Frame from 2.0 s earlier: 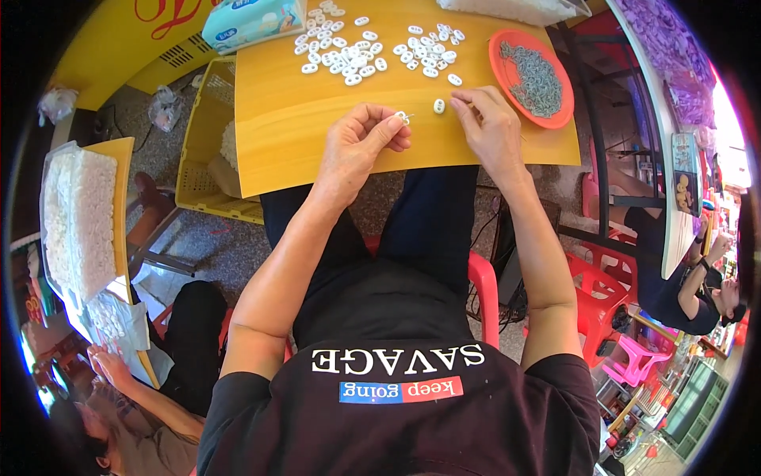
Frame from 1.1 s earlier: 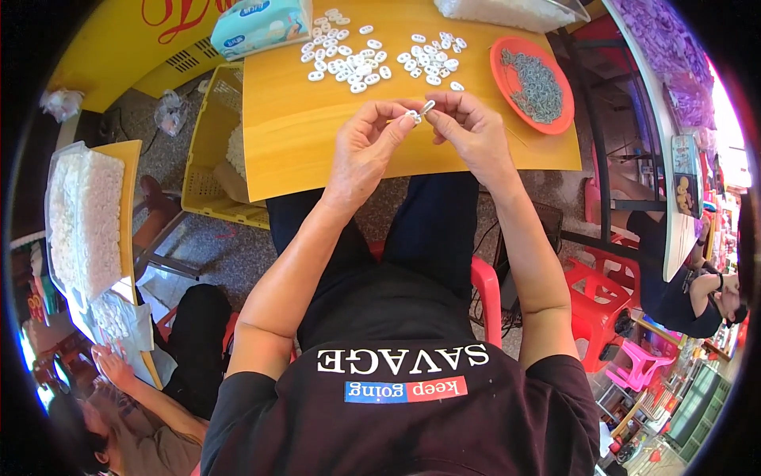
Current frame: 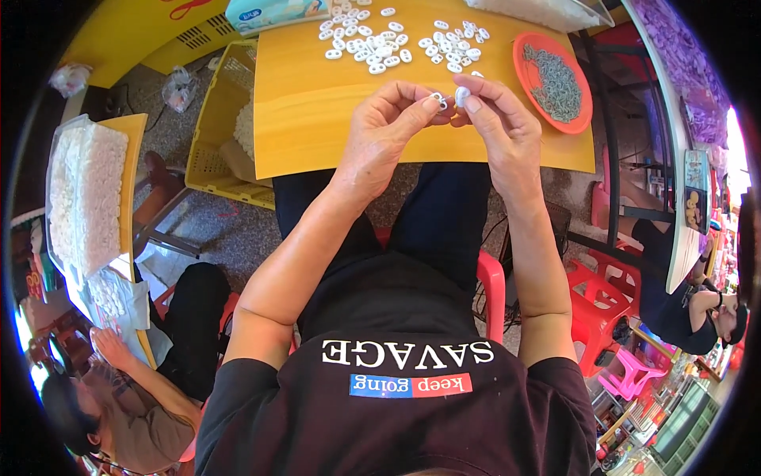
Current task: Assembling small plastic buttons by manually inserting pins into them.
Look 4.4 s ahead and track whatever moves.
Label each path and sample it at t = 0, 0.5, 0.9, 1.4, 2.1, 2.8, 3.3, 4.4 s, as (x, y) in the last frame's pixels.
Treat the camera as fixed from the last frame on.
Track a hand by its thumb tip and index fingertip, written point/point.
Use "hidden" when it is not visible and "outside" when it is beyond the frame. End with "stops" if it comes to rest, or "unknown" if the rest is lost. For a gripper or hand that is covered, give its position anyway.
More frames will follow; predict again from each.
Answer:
white plastic button insert: (439, 100) (439, 105) (437, 107) (435, 105) (424, 104) (359, 110) hidden hidden
white oval button shell: (461, 96) (457, 100) (455, 101) (446, 101) (431, 102) (360, 108) hidden hidden
left hand: (430, 99)/(436, 99) (434, 104)/(435, 103) (434, 108)/(435, 107) (434, 106)/(433, 110) (422, 110)/(422, 113) (360, 118)/(384, 112) (219, 115)/(201, 105) (438, 101)/(435, 86)
right hand: (469, 99)/(460, 79) (466, 105)/(458, 84) (463, 105)/(456, 87) (454, 110)/(449, 89) (443, 111)/(437, 92) (383, 117)/(388, 60) (476, 65)/(476, 61) (457, 101)/(450, 95)

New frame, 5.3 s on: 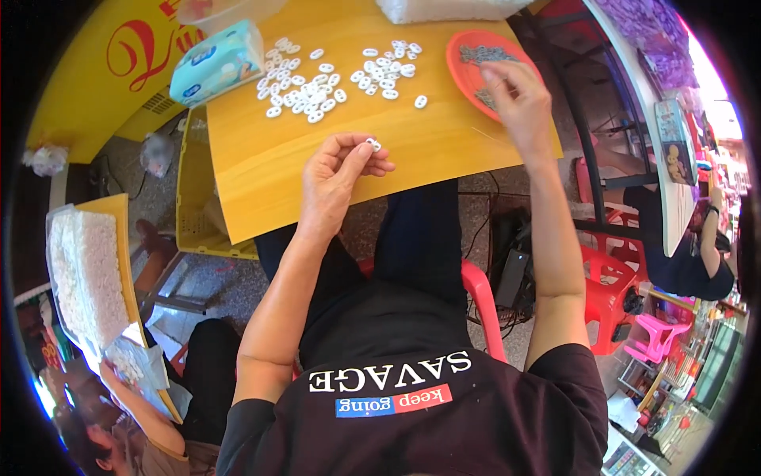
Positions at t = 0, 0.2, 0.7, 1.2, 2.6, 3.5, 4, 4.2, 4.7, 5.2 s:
white plastic button insert: (373, 144) (381, 146) (382, 152) (382, 157) (374, 151) (365, 142) (369, 143) (368, 142) (358, 137) (361, 142)
right hand: (488, 76)/(486, 67) (517, 74)/(518, 68) (484, 76)/(486, 71) (467, 69)/(472, 67) (389, 138)/(380, 137) (388, 128)/(378, 132) (384, 133)/(376, 136) (379, 135)/(379, 136) (371, 130)/(367, 131) (373, 138)/(375, 135)

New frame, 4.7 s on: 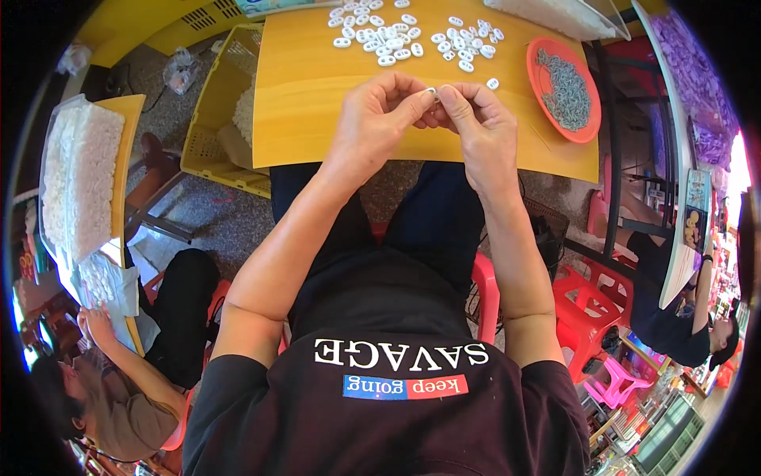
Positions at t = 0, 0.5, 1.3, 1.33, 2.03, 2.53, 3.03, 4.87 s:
right hand: (448, 91)/(441, 91) (448, 99)/(449, 97) (443, 96)/(439, 96) (443, 97)/(440, 96) (451, 100)/(457, 103) (440, 95)/(447, 97) (452, 81)/(446, 94) (464, 96)/(458, 91)

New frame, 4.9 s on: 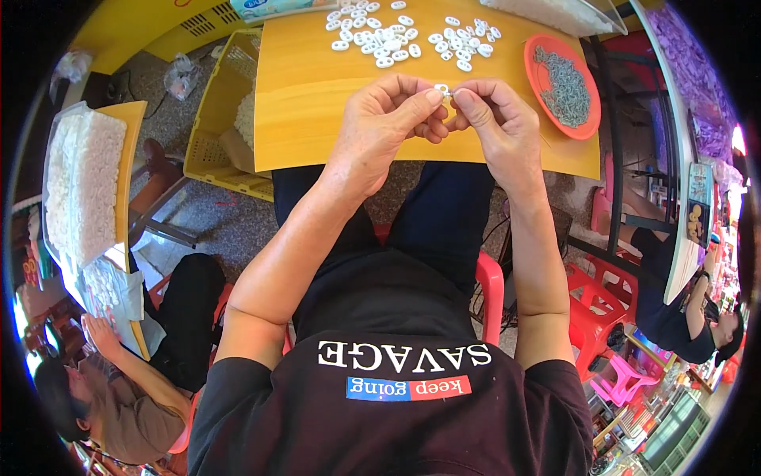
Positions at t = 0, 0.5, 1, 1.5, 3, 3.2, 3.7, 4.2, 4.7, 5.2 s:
white plastic button insert: (441, 90) (448, 93) (441, 97) (441, 96) (419, 86) (421, 84) (428, 91) (427, 91) (431, 91) (422, 98)
white oval button shell: (464, 65) (464, 65) (464, 65) (464, 65) (442, 80) (447, 85) (452, 86) (446, 88) (440, 91) (424, 95)
small metal spring pin: (449, 96) (454, 99) hidden hidden (430, 86) (432, 85) (438, 92) (435, 93) hidden hidden
left hand: (435, 89)/(437, 97) (444, 96)/(443, 98) (442, 101)/(440, 104) (439, 96)/(441, 105) (415, 86)/(419, 86) (416, 86)/(419, 87) (423, 94)/(424, 92) (425, 94)/(424, 96) (430, 96)/(429, 97) (407, 83)/(426, 81)
right hand: (462, 95)/(456, 90) (461, 99)/(462, 97) (451, 103)/(458, 102) (456, 98)/(462, 97) (452, 85)/(452, 74) (448, 95)/(445, 78) (461, 92)/(454, 73) (453, 94)/(449, 73) (444, 99)/(441, 78) (441, 98)/(438, 64)

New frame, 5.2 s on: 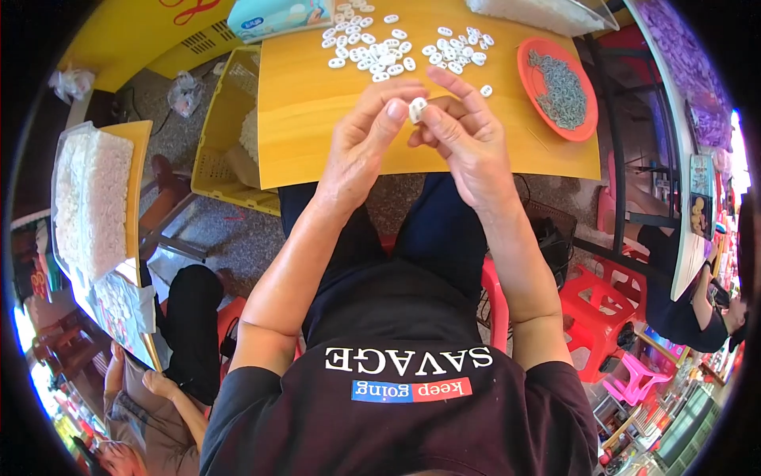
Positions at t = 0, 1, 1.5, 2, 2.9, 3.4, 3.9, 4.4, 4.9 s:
white plastic button insert: hidden hidden hidden hidden (427, 101) (432, 103) (435, 102) (438, 112) (436, 114)
left hand: (399, 100)/(419, 95) (235, 110)/(220, 98) (332, 99)/(331, 83) (394, 108)/(398, 97) (421, 102)/(421, 95) (422, 108)/(426, 96) (432, 110)/(433, 107) (430, 115)/(431, 114) (430, 117)/(432, 117)
right hand: (434, 112)/(430, 78) (451, 70)/(451, 66) (429, 77)/(434, 70) (421, 75)/(423, 68) (447, 102)/(429, 104) (447, 101)/(433, 103) (450, 110)/(451, 104) (563, 86)/(563, 82) (547, 85)/(547, 84)

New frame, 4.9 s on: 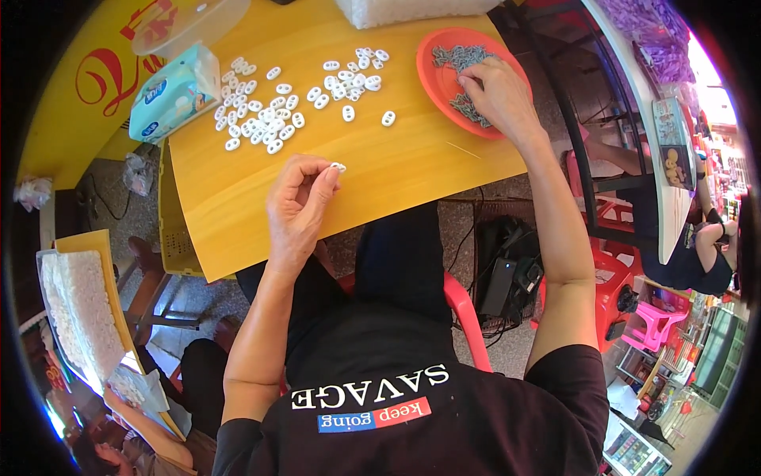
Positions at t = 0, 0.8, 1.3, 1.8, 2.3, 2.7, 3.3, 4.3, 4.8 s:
white plastic button insert: (338, 167) (339, 160) (330, 182) (333, 185) (334, 179) (331, 175) (327, 178) (319, 163) (311, 161)
small metal spring pin: hidden (437, 60) (342, 174) (342, 184) (340, 181) (339, 178) hidden (327, 166) (317, 161)
left hand: (331, 172)/(335, 171) (331, 166)/(335, 162) (326, 190)/(328, 183) (328, 196)/(328, 191) (333, 189)/(333, 189) (327, 180)/(331, 180) (330, 181)/(331, 182) (316, 166)/(321, 170) (307, 165)/(313, 164)
right hand: (466, 80)/(467, 77) (439, 77)/(436, 65) (350, 166)/(340, 164) (346, 173)/(340, 173) (338, 177)/(343, 180) (346, 165)/(344, 164) (334, 174)/(342, 173) (345, 129)/(359, 139) (339, 121)/(349, 111)

